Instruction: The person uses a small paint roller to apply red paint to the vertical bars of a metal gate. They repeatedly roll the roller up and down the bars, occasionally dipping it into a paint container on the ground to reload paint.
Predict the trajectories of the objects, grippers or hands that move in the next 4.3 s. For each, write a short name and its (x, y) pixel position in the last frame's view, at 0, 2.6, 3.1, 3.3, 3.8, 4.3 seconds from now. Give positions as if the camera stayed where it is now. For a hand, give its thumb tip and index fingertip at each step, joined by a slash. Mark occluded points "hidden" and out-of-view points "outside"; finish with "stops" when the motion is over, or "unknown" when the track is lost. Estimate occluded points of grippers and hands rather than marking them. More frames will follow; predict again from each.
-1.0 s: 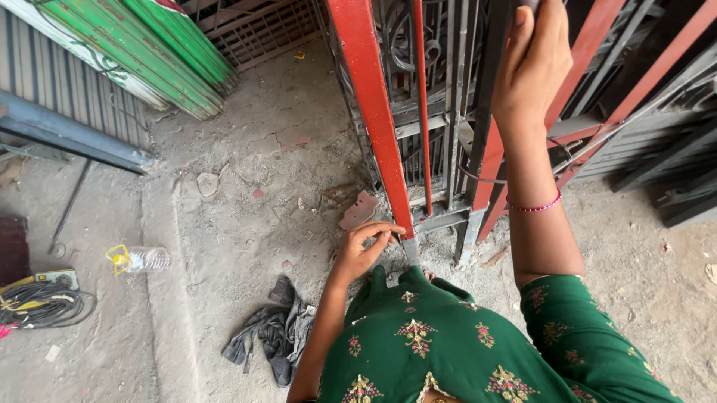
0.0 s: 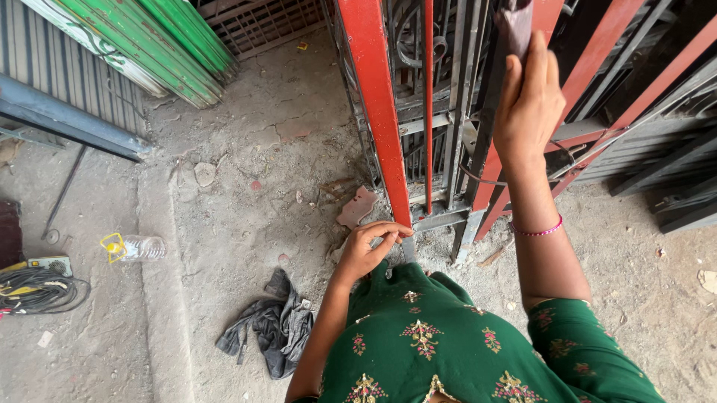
small red paint roller: (516, 20) hidden (508, 34) (508, 58) (512, 49) (499, 173)
left hand: (396, 234)/(407, 231) (383, 228)/(392, 226) (391, 229)/(402, 226) (385, 234)/(395, 231) (402, 230)/(413, 228) (401, 231)/(412, 230)
right hand: (517, 59)/(539, 33) outside (502, 64)/(514, 66) (496, 92)/(507, 96) (509, 70)/(516, 80) (497, 197)/(511, 190)

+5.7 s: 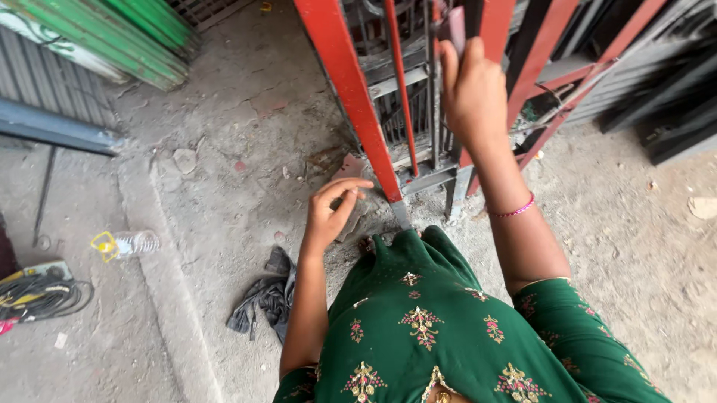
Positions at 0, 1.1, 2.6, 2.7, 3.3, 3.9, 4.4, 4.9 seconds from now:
small red paint roller: (453, 22) (449, 69) (459, 150) (472, 145) (488, 84) (496, 101) (484, 108) (487, 113)
left hand: (353, 189)/(365, 184) (374, 186)/(384, 182) (354, 215)/(364, 210) (360, 211)/(371, 206) (359, 213)/(369, 207) (365, 199)/(376, 194) (372, 197)/(383, 193) (370, 192)/(381, 187)
right hand: (442, 64)/(460, 78) (441, 94)/(464, 86) (457, 176)/(470, 172) (462, 174)/(476, 157) (480, 104)/(484, 85) (486, 119)/(489, 109) (481, 121)/(489, 107) (482, 119)/(486, 114)

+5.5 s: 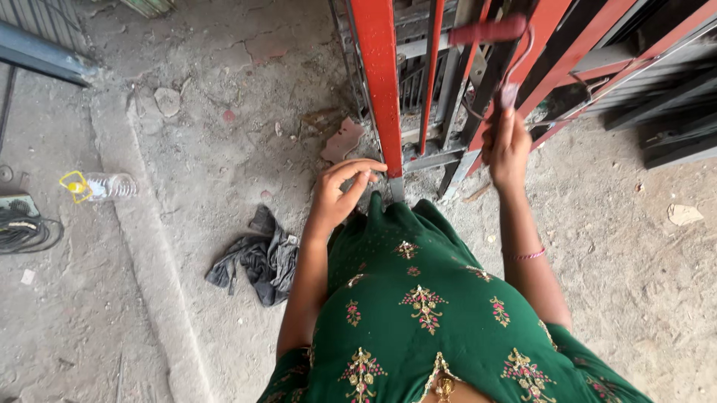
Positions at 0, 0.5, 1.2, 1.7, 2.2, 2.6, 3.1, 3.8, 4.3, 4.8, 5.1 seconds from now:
small red paint roller: (507, 92) (497, 98) (482, 128) (486, 124) (486, 120) (481, 145) (448, 159) (454, 147) (453, 147) (444, 160) (450, 155)
left hand: (367, 170)/(380, 166) (370, 176)/(382, 172) (380, 182)/(393, 178) (389, 182)/(403, 179) (385, 184)/(397, 182) (398, 191)/(410, 188) (384, 186)/(397, 184) (383, 183)/(395, 179) (390, 184)/(402, 181) (377, 193)/(389, 189) (369, 197)/(381, 191)
right hand: (514, 97)/(491, 116) (505, 112)/(481, 131) (489, 138)/(467, 145) (494, 134)/(477, 156) (492, 133)/(481, 156) (481, 156)/(485, 170) (439, 169)/(450, 176) (449, 157)/(457, 176) (446, 152)/(455, 173) (431, 160)/(449, 175) (442, 157)/(455, 175)

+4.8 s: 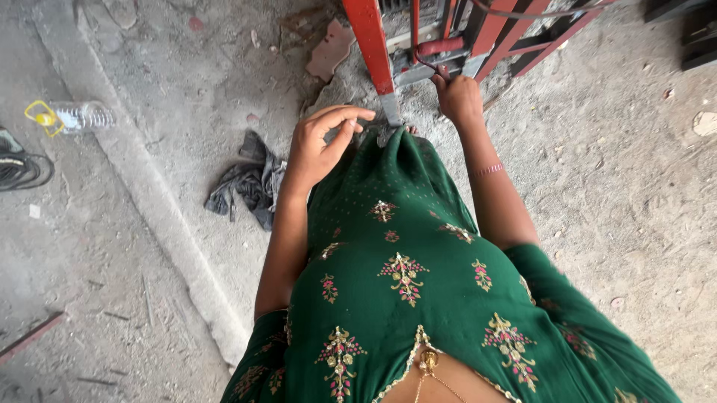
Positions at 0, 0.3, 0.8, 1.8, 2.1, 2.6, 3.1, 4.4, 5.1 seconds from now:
small red paint roller: (441, 71) (447, 64) (435, 74) (457, 47) (454, 48) outside outside hidden (448, 52)
left hand: (353, 119)/(366, 113) (344, 123)/(357, 116) (363, 118)/(377, 112) (356, 114)/(370, 105) (365, 114)/(379, 107) (374, 115)/(388, 110) (360, 108)/(374, 102) (311, 90)/(323, 81) (413, 86)/(428, 86)
right hand: (425, 72)/(447, 89) (438, 68)/(454, 88) (425, 78)/(441, 98) (450, 66)/(470, 76) (447, 65)/(468, 76) (465, 4)/(487, 16) (447, 7)/(468, 29) unknown

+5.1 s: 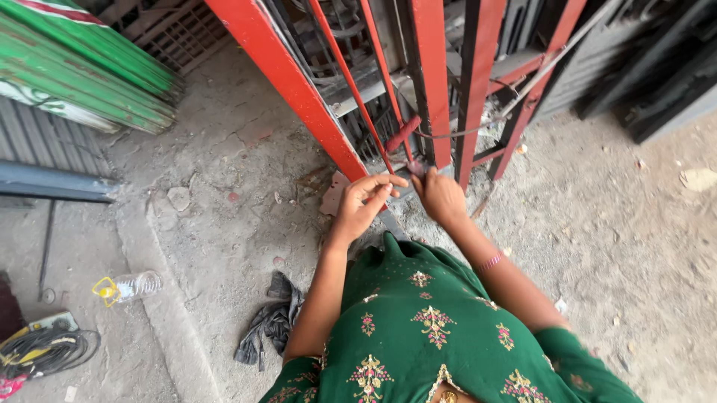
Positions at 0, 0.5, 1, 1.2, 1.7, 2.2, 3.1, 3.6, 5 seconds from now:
small red paint roller: (417, 167) (418, 187) (417, 191) (427, 191) (416, 190) (373, 118) (359, 133) (342, 121) (347, 143)
left hand: (388, 188)/(399, 186) (356, 213)/(364, 207) (367, 208)/(376, 201) (368, 213)/(377, 206) (360, 222)/(366, 215) (324, 246)/(330, 237) (313, 232)/(316, 222) (319, 244)/(318, 233) (347, 222)/(348, 213)
right hand: (411, 179)/(430, 182) (422, 203)/(432, 195) (425, 208)/(430, 192) (436, 209)/(441, 191) (423, 201)/(420, 189) (376, 114)/(381, 125) (355, 133)/(371, 137) (348, 140)/(369, 140) (358, 167)/(371, 162)

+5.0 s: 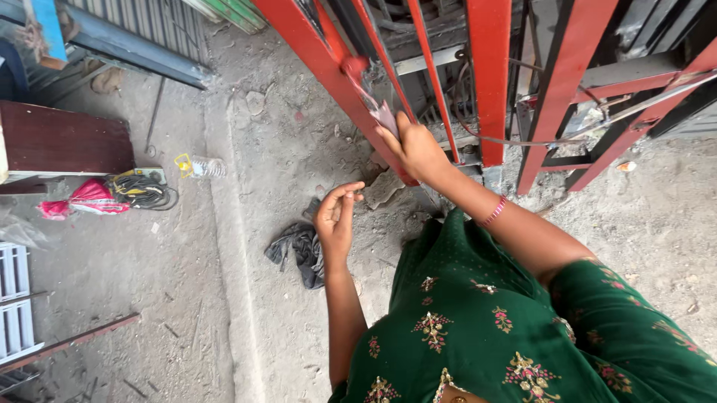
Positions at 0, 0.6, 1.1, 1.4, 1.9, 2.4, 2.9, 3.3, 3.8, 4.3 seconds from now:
small red paint roller: (382, 113) (388, 132) (381, 120) (350, 169) (401, 143) (392, 133) (395, 137) (393, 123) (394, 126) (396, 142)
left hand: (349, 195)/(354, 186) (351, 198)/(356, 190) (346, 203)/(351, 194) (345, 208)/(349, 200) (317, 260)/(320, 252) (345, 229)/(351, 223) (348, 227)/(354, 221) (343, 234)/(348, 228) (340, 231)/(347, 226) (348, 230)/(354, 225)
right hand: (383, 143)/(403, 140) (388, 153)/(403, 152) (381, 140)/(398, 155) (359, 180)/(376, 189) (406, 155)/(416, 167) (394, 150)/(407, 163) (393, 143)/(406, 158) (393, 137)/(406, 157) (395, 142)/(406, 161) (392, 144)/(404, 162)

